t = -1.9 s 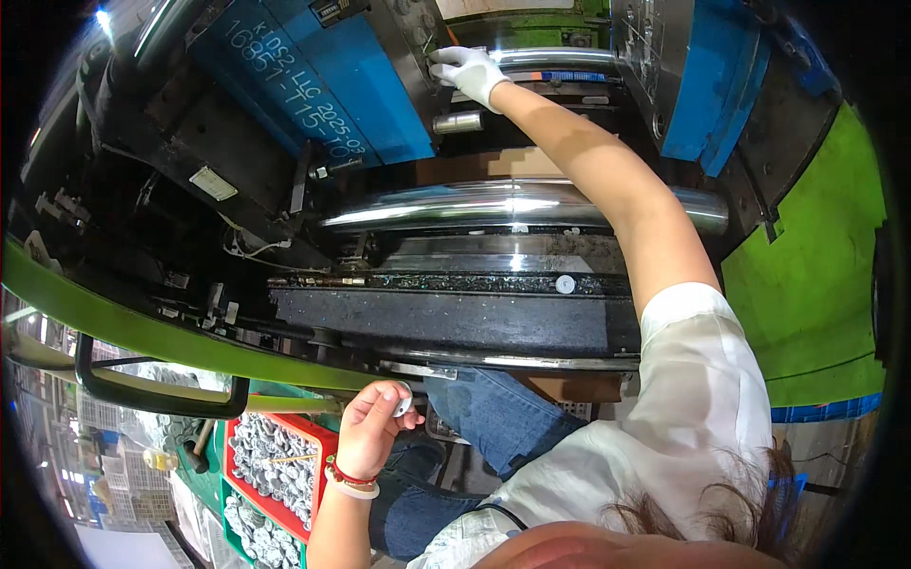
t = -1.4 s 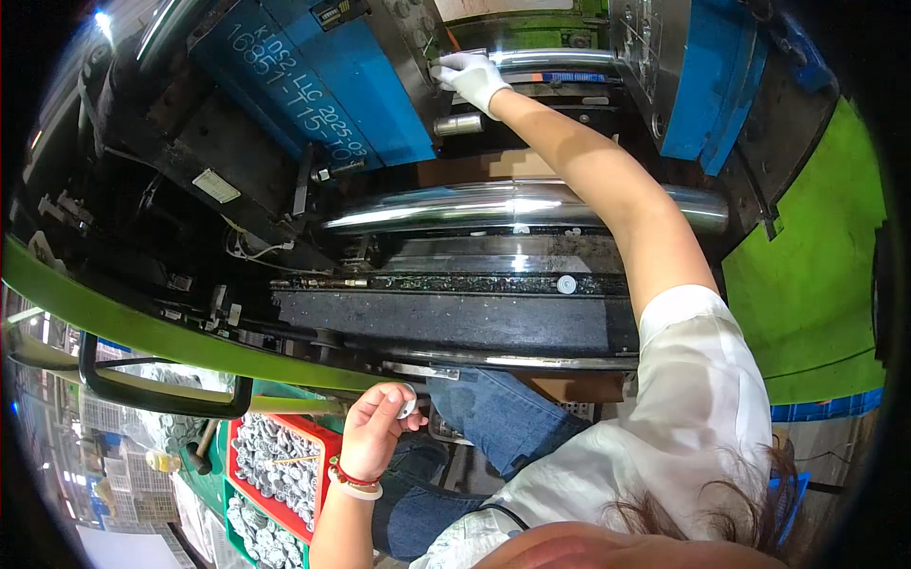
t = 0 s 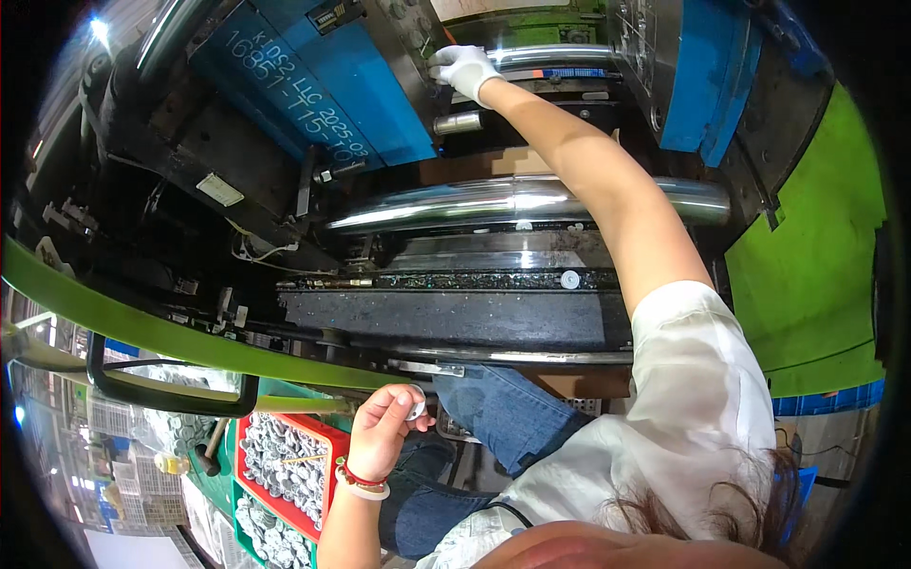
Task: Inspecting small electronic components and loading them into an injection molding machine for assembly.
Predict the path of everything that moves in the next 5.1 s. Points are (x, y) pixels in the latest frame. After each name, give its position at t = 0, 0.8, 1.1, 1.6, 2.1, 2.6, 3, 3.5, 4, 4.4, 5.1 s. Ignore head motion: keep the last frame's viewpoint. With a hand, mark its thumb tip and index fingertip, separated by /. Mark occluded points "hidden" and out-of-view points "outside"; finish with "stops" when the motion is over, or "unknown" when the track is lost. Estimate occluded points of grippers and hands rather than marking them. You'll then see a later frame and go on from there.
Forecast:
round metal disc with holes: (414, 404) (402, 364) (393, 349) (379, 348) (395, 348) (391, 327) (457, 51) (442, 54) (438, 55) (433, 54) hidden
left hand: (403, 396)/(416, 402) (412, 375)/(393, 356) (399, 363)/(390, 343) (381, 372)/(367, 366) (376, 366)/(395, 357) (386, 367)/(408, 352) (391, 377)/(405, 361) (396, 372)/(411, 358) (394, 374)/(408, 360) (400, 379)/(415, 365) (402, 366)/(410, 367)
right hand: (429, 71)/(427, 66) (407, 324)/(407, 310) (401, 339)/(405, 334) (394, 345)/(377, 332) (415, 357)/(373, 330) (401, 326)/(380, 293) (454, 45)/(454, 46) (438, 52)/(436, 51) (436, 52)/(435, 48) (440, 54)/(439, 46) (498, 257)/(489, 239)

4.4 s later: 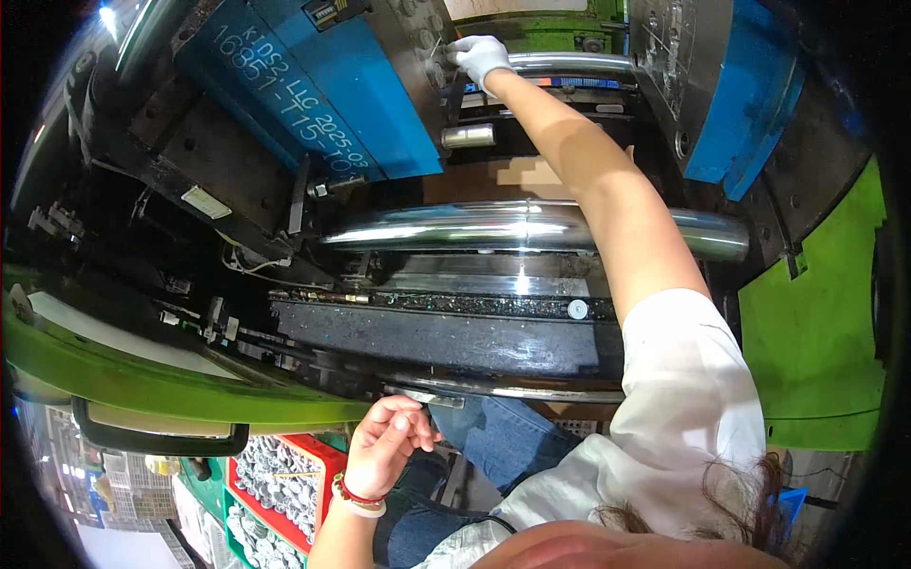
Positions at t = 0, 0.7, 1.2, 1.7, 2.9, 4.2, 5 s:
blue and yellow mallet: hidden hidden (708, 486) (703, 486) (546, 53) (501, 17) (439, 18)
left hand: (400, 417)/(415, 403) (401, 401)/(410, 401) (360, 402)/(370, 393) (367, 410)/(373, 398) (395, 434)/(393, 417) (402, 433)/(396, 416) (402, 431)/(396, 415)
right hand: (449, 56)/(449, 47) (511, 300)/(501, 278) (689, 497)/(695, 498) (681, 494)/(677, 501) (529, 121)/(533, 123) (480, 50)/(467, 77) (424, 58)/(421, 80)

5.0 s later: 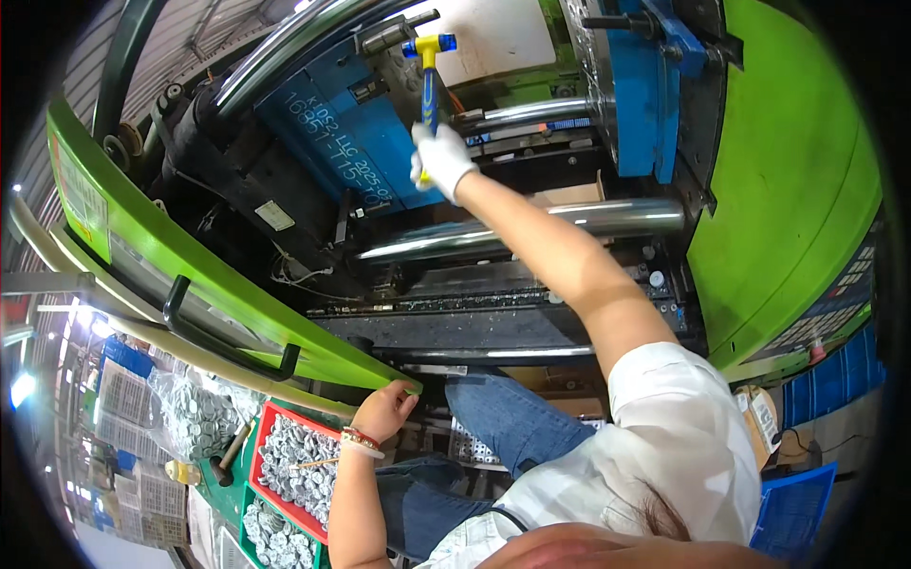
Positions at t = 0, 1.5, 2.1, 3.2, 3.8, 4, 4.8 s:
blue and yellow mallet: (430, 94) (441, 79) (493, 63) (470, 112) (467, 116) (508, 97) (471, 99)
right hand: (423, 121)/(423, 135) (432, 119)/(437, 119) (457, 96)/(463, 98) (435, 143)/(437, 144) (450, 153)/(453, 159) (467, 125)/(465, 134) (452, 125)/(454, 127)

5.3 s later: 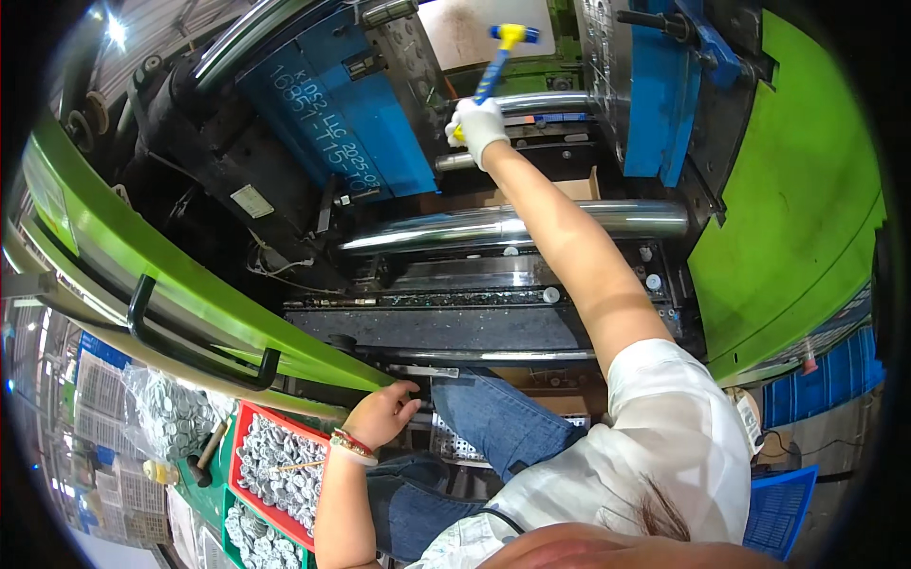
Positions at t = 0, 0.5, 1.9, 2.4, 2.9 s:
blue and yellow mallet: (491, 74) (526, 98) (519, 91) (511, 88) (458, 108)
right hand: (456, 106)/(460, 109) (472, 122)/(474, 129) (473, 109)/(474, 114) (474, 113)/(474, 117) (446, 137)/(448, 143)

